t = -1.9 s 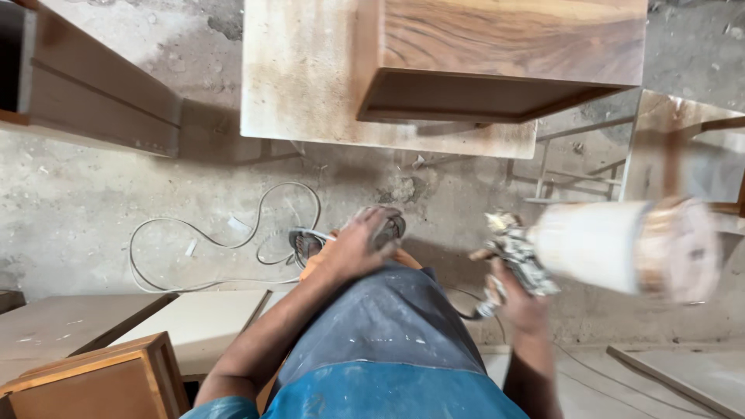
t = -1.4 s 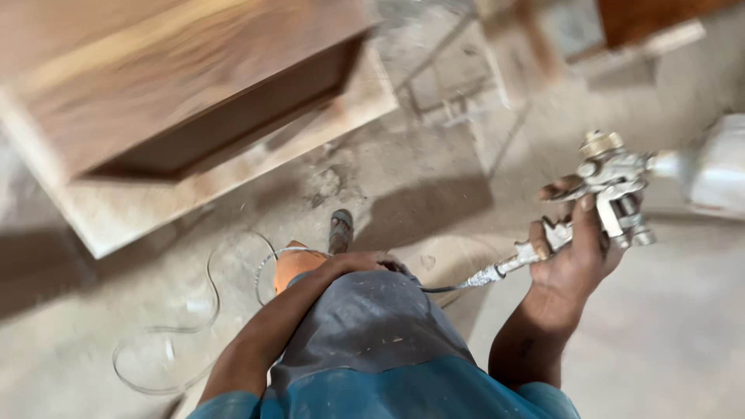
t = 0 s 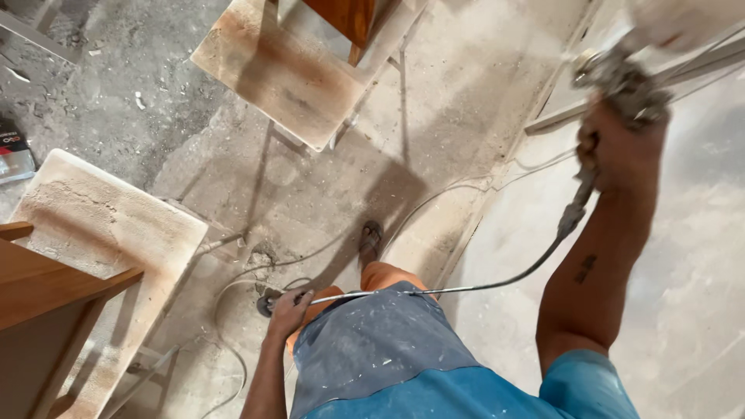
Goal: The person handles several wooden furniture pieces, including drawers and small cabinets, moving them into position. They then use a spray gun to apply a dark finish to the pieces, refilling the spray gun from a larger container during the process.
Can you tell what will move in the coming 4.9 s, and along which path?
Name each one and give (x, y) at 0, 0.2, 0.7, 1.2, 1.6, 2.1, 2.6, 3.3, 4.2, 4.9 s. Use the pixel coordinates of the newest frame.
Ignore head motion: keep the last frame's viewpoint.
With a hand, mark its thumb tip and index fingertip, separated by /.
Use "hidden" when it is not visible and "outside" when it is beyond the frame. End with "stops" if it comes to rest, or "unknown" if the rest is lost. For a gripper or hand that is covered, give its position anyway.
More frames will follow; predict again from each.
spray gun with white cup: (634, 70) (687, 27) (607, 77) (684, 37) (646, 85) (704, 107) (591, 89) (569, 145) (630, 203) (664, 144)
thin air hose: (378, 292) (377, 286) (384, 282) (386, 269) (360, 268) (351, 254) (313, 274) (305, 267) (311, 269) (348, 268)
round stained spray cup lid: hidden hidden outside (733, 14) outside (726, 44) (697, 53) (677, 122) hidden hidden
left hand: (309, 293)/(306, 292) (317, 289)/(315, 289) (318, 276)/(315, 276) (333, 268)/(329, 271) (311, 267)/(308, 270) (295, 267)/(295, 271) (281, 274)/(282, 277) (261, 265)/(261, 270) (273, 271)/(270, 275) (325, 268)/(322, 277)
right hand: (589, 99)/(604, 83) (648, 41)/(677, 38) (564, 129)/(560, 103) (650, 48)/(654, 37) (602, 109)/(601, 98) (665, 130)/(632, 138) (555, 107)/(544, 105) (534, 166)/(521, 167) (588, 223)/(567, 206) (622, 173)/(597, 158)

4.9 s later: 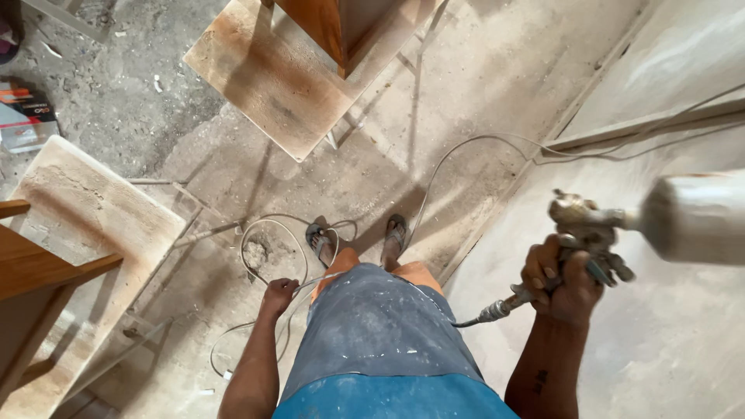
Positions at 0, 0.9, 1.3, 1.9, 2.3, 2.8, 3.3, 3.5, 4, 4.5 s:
spray gun with white cup: (629, 227) (679, 146) outside (649, 112) (645, 120) (552, 157) (600, 156) (620, 157) (582, 145) (436, 187)
thin air hose: (326, 277) (362, 271) (369, 264) (358, 278) (359, 289) (367, 290) (370, 280) (370, 276) (361, 282) (343, 300)
round stained spray cup lid: hidden outside hidden hidden hidden (630, 113) (712, 125) (737, 140) (620, 132) (488, 124)
left hand: (300, 277)/(297, 284) (332, 275)/(328, 280) (331, 272)/(328, 277) (329, 283)/(326, 286) (337, 294)/(335, 296) (335, 308)/(335, 313) (332, 297)/(332, 302) (331, 293)/(330, 298) (328, 299)/(329, 302) (320, 317)/(322, 316)
right hand: (579, 249)/(558, 227) (624, 181)/(611, 168) (743, 118)/(703, 138) (609, 130)/(609, 120) (604, 146)/(606, 136) (515, 190)/(515, 175) (558, 183)/(556, 170) (576, 176)/(573, 164) (551, 151)/(539, 158) (420, 231)/(408, 198)

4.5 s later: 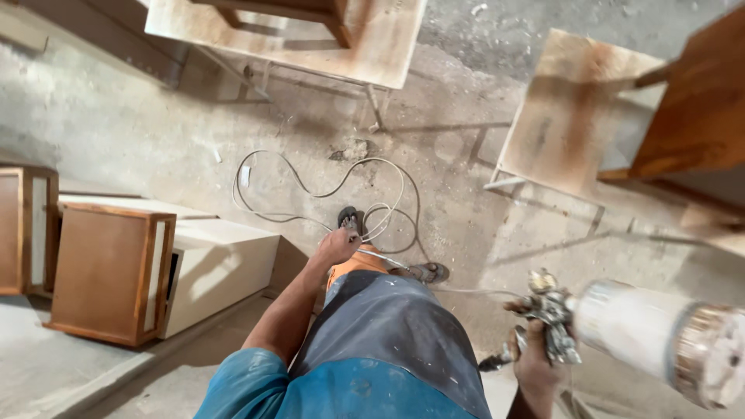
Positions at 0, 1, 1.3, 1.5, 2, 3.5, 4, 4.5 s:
spray gun with white cup: (594, 320) (455, 219) (453, 219) (417, 188) (478, 134) (306, 63) (311, 40) (238, 52)
thin air hose: (378, 255) (322, 214) (317, 208) (311, 213) (313, 211) (255, 189) (250, 169) (258, 184)
round stained spray cup lid: (716, 358) (569, 229) (523, 189) (492, 162) hidden outside outside outside
left hand: (357, 239)/(356, 241) (293, 203)/(293, 205) (284, 200)/(286, 202) (279, 203)/(282, 205) (280, 212)/(283, 215) (221, 183)/(228, 186) (207, 179)/(214, 184) (214, 180)/(219, 187)
right hand: (538, 319)/(558, 294) (401, 231)/(406, 225) (399, 237)/(398, 237) (385, 209)/(394, 207) (434, 167)/(430, 188) (285, 98)/(310, 97) (283, 90)/(295, 103) (215, 88)/(238, 84)

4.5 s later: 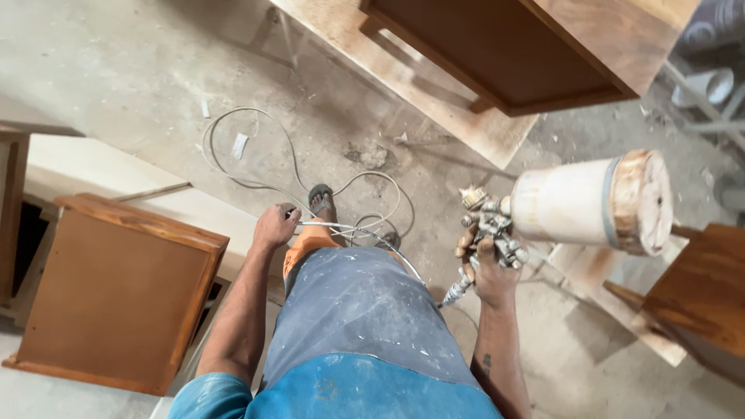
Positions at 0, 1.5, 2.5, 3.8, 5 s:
spray gun with white cup: (524, 212) (630, 356) (690, 374) outside outside
thin air hose: (349, 228) (347, 228) (376, 228) (691, 196) outside
round stained spray cup lid: (644, 203) hidden hidden outside outside
left hand: (299, 211)/(295, 215) (319, 203)/(316, 203) (349, 203)/(345, 205) outside outside
right hand: (488, 238)/(481, 216) (571, 340)/(575, 328) (640, 367)/(607, 346) outside outside

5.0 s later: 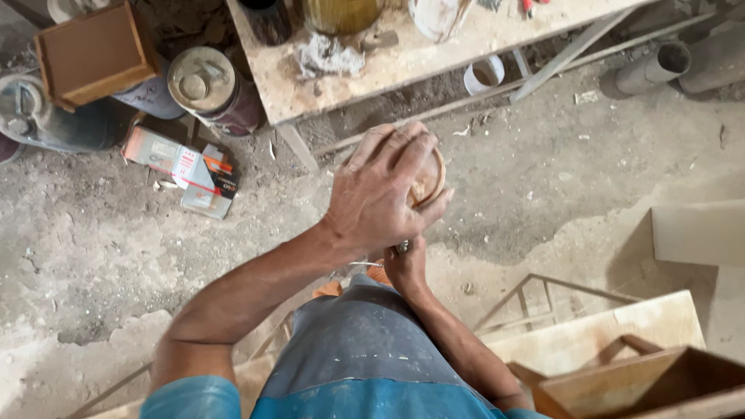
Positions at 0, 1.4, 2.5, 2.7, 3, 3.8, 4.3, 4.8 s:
spray gun with white cup: (413, 209) (535, 45) (519, 56) (516, 53) (513, 45) (517, 36) (517, 32) (517, 29)
thin air hose: (363, 264) (441, 74) (445, 91) (449, 89) (452, 80) (476, 73) stops
round stained spray cup lid: (419, 175) (362, 63) stops
white plastic pouring container: (440, 12) (440, 12) outside outside outside outside outside outside
left hand: (448, 198)/(427, 135) outside outside outside outside outside outside outside
right hand: (390, 237)/(389, 226) (504, 62)/(507, 56) (510, 80)/(509, 74) (506, 74)/(504, 69) (502, 65)/(499, 60) (503, 50)/(499, 48) stops

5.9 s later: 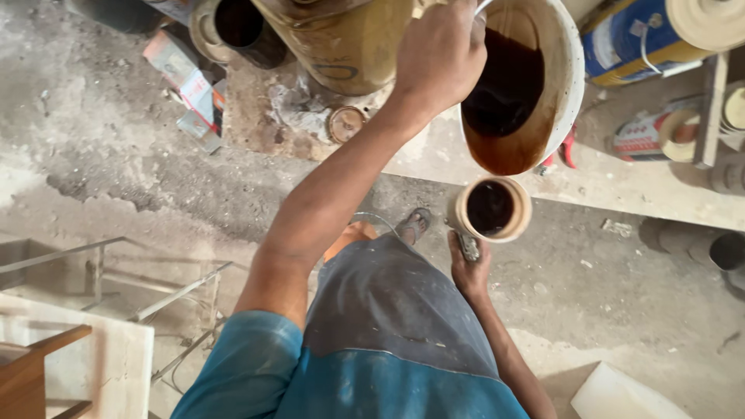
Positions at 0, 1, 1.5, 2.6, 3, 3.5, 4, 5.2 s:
spray gun with white cup: (485, 216) (496, 233) (475, 217) (330, 191) (252, 189) (204, 215) (161, 228) (33, 418)
thin air hose: (372, 215) (350, 208) (359, 212) (211, 323) (176, 358) (155, 348) (146, 360) outside
round stained spray cup lid: (347, 125) (347, 123) (340, 125) (178, 293) outside outside outside outside
white plastic pouring container: (520, 84) (457, 97) (457, 97) (457, 97) hidden hidden hidden hidden
left hand: (477, 20)/(478, 11) (373, 145)/(348, 107) (373, 140)/(340, 108) (303, 256)/(230, 202) (145, 290)/(67, 272) (93, 304)/(28, 306) (52, 326)/outside outside
right hand: (452, 234)/(460, 224) (454, 240)/(458, 230) (438, 233)/(440, 222) (321, 230)/(311, 197) (273, 244)/(254, 221) (228, 252)/(220, 247) (203, 256)/(197, 258) (96, 417)/outside

